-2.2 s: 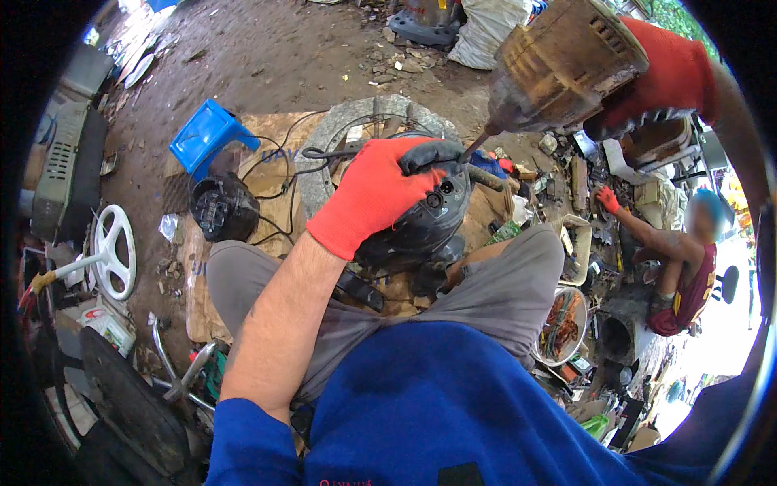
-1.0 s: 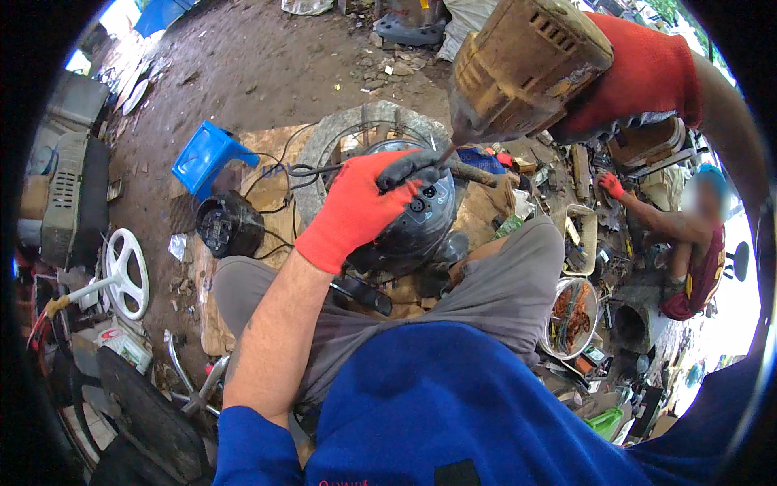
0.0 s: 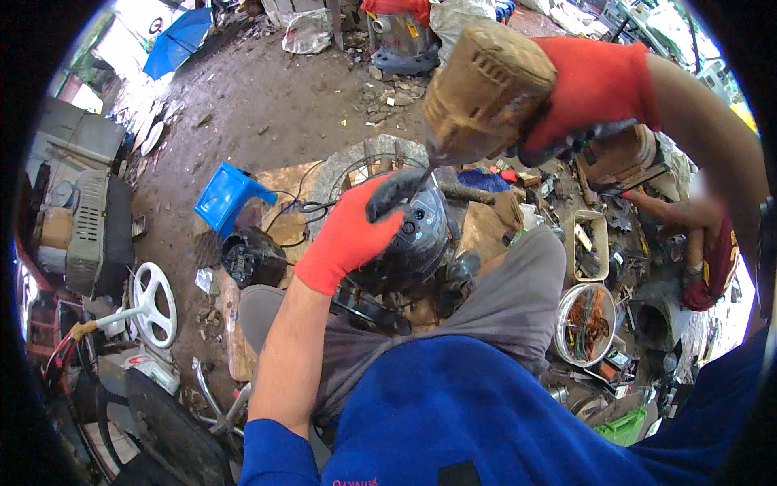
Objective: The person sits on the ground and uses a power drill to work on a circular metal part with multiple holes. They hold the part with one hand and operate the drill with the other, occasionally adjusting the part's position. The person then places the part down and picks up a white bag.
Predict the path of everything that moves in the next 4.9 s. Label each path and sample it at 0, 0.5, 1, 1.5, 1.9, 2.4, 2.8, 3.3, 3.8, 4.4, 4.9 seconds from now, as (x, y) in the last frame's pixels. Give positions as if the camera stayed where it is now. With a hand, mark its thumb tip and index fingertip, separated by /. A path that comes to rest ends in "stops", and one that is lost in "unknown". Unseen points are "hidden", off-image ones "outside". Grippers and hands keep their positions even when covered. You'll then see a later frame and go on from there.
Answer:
worn yellow cordless drill: (488, 91) (612, 232) (591, 277) (590, 262) (583, 258) (580, 245) (585, 251) (579, 256) (580, 264) (575, 261) (592, 248)
round black housing with control panel: (395, 237) (401, 231) (403, 235) (402, 232) (400, 237) (397, 237) (398, 236) (396, 237) (399, 238) (404, 229) (402, 220)
left hand: (406, 213)/(407, 178) (402, 228)/(408, 207) (405, 223)/(404, 197) (390, 182)/(387, 161) (395, 222)/(406, 204) (414, 215)/(408, 196) (398, 215)/(409, 200) (408, 221)/(407, 196) (403, 219)/(409, 197) (402, 225)/(407, 197) (372, 256)/(362, 227)
right hand: (539, 163)/(493, 110) (606, 286)/(595, 236) (577, 318)/(574, 266) (577, 305)/(569, 250) (570, 298)/(558, 252) (567, 289)/(559, 234) (570, 293)/(563, 244) (567, 298)/(562, 239) (567, 306)/(566, 250) (555, 299)/(559, 256) (575, 290)/(577, 249)

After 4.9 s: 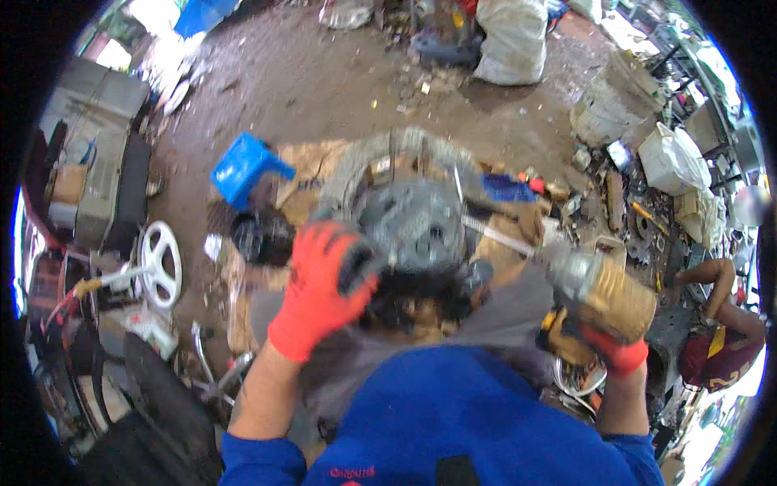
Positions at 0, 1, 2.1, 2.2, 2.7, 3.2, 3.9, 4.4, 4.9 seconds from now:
worn yellow cordless drill: (605, 294) (549, 97) (526, 117) (540, 118) (539, 134) (533, 137) (533, 131) (526, 137) (566, 125)
round black housing with control panel: (410, 237) (410, 259) (408, 257) (408, 259) (412, 259) (413, 259) (413, 261) (413, 259) (411, 253)
left hand: (373, 271)/(365, 240) (443, 211)/(458, 190) (437, 223)/(453, 206) (440, 224)/(454, 206) (446, 229)/(456, 207) (441, 228)/(460, 209) (444, 232)/(459, 212) (441, 231)/(459, 209) (426, 221)/(433, 190)
right hand: (577, 334)/(588, 291) (575, 172)/(537, 103) (583, 184)/(537, 107) (594, 179)/(543, 106) (577, 194)/(516, 152) (568, 202)/(513, 167) (569, 201)/(508, 158) (578, 208)/(501, 146) (601, 212)/(554, 124)

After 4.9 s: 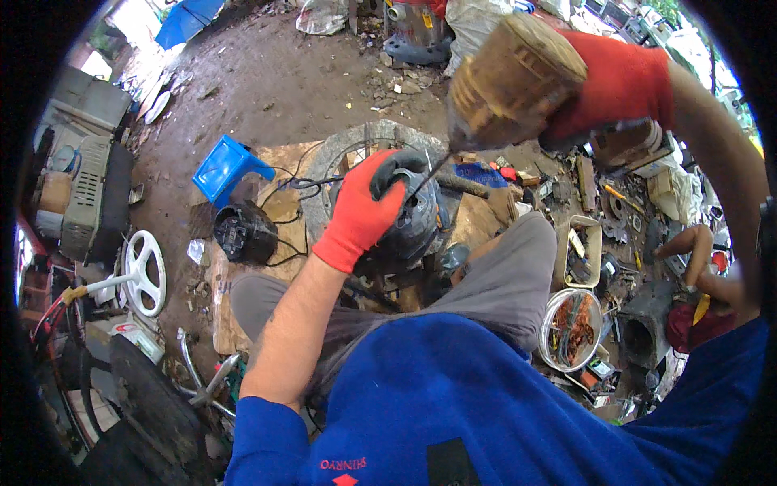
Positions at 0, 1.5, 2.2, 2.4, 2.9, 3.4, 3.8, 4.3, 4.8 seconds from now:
worn yellow cordless drill: (516, 83) (509, 83) (478, 60) (487, 67) (549, 87) (563, 96) (561, 99) (559, 93) (557, 94)
round black housing with control panel: (391, 216) (388, 221) (391, 218) (390, 216) (388, 211) (373, 206) stops
left hand: (403, 186)/(408, 158) (408, 182)/(419, 162) (420, 173)/(429, 154) (423, 175)/(437, 158) (408, 161)/(416, 137) (391, 142)/(408, 113) stops
right hand: (557, 149)/(507, 85) (539, 132)/(509, 92) (525, 122)/(502, 98) (532, 109)/(498, 80) (593, 124)/(553, 95) (596, 134)/(555, 108) (594, 140)/(552, 116) (594, 137)/(556, 117) (594, 148)/(560, 126)

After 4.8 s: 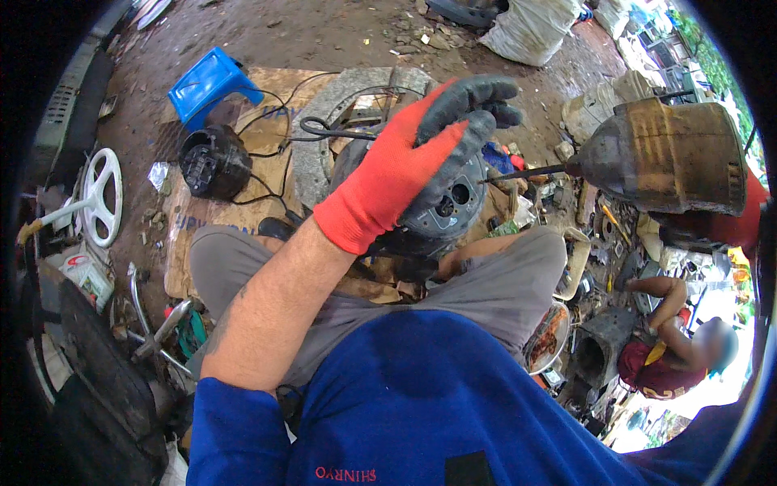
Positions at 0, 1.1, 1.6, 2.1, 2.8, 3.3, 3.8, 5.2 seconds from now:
worn yellow cordless drill: (665, 158) (682, 157) (682, 158) (674, 150) (649, 131) (645, 129) (639, 129) (591, 46)
round black housing with control panel: (415, 197) (389, 176) (391, 177) (393, 182) (407, 197) (413, 196) (417, 191) (416, 199)
left hand: (483, 121)/(506, 91) (477, 115)/(494, 74) (475, 120)/(494, 77) (472, 117)/(490, 74) (472, 130)/(488, 91) (473, 129)/(489, 92) (466, 126)/(482, 89) (466, 132)/(482, 113)
right hand: (672, 228)/(655, 191) (679, 238)/(660, 191) (677, 235)/(657, 181) (667, 223)/(647, 164) (647, 212)/(620, 146) (645, 206)/(613, 129) (638, 203)/(613, 141) (605, 118)/(577, 93)

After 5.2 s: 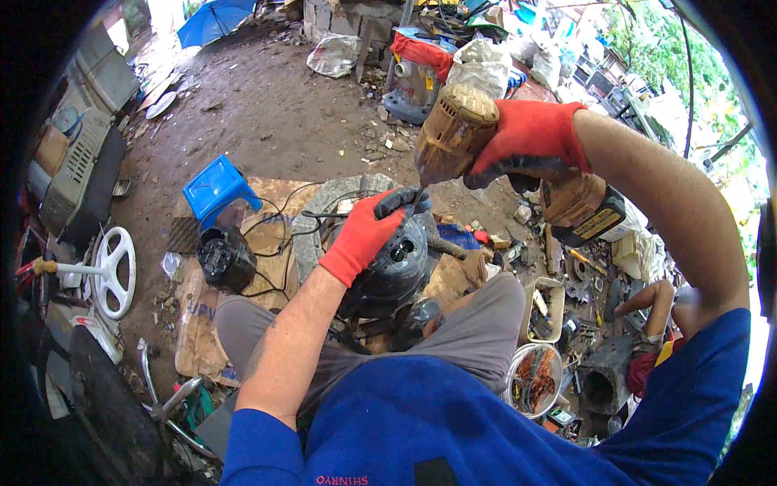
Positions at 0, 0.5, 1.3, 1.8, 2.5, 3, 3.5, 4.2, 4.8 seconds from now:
worn yellow cordless drill: (455, 130) (459, 132) (474, 130) (484, 126) (523, 158) (509, 159) (505, 159) (531, 162) (546, 165)
round black housing with control panel: (382, 261) (384, 260) (379, 256) (380, 253) (365, 254) (365, 253) (362, 254) (362, 252) (366, 248)
left hand: (406, 210)/(416, 195) (408, 211)/(419, 196) (402, 273)/(346, 212) (405, 276)/(349, 219) (410, 287)/(357, 225) (412, 283)/(365, 237) (411, 281)/(362, 233) (411, 281)/(361, 230) (412, 289)/(354, 222)
right hand: (470, 170)/(459, 162) (476, 174)/(461, 163) (497, 177)/(477, 156) (500, 175)/(464, 148) (536, 192)/(494, 175) (503, 195)/(493, 159) (494, 188)/(477, 161) (542, 198)/(499, 181) (560, 212)/(531, 193)

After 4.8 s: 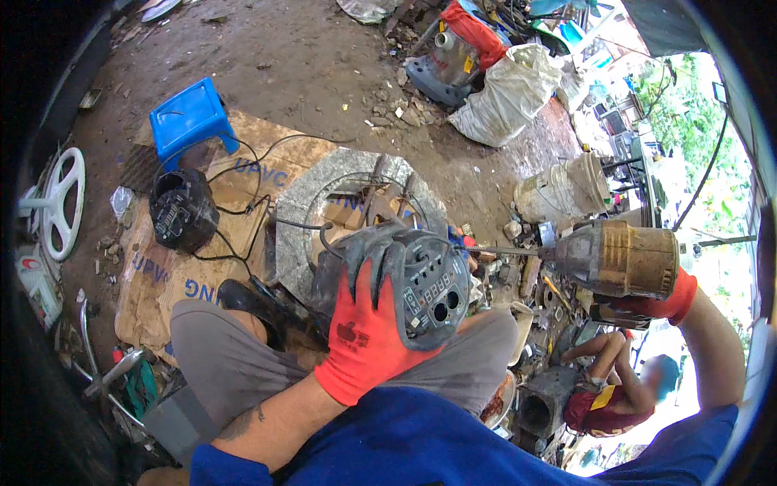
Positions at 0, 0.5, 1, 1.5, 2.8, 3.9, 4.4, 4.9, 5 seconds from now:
worn yellow cordless drill: (619, 259) (620, 257) (621, 256) (621, 257) (615, 273) (615, 272) (612, 224) (621, 209) (619, 204)

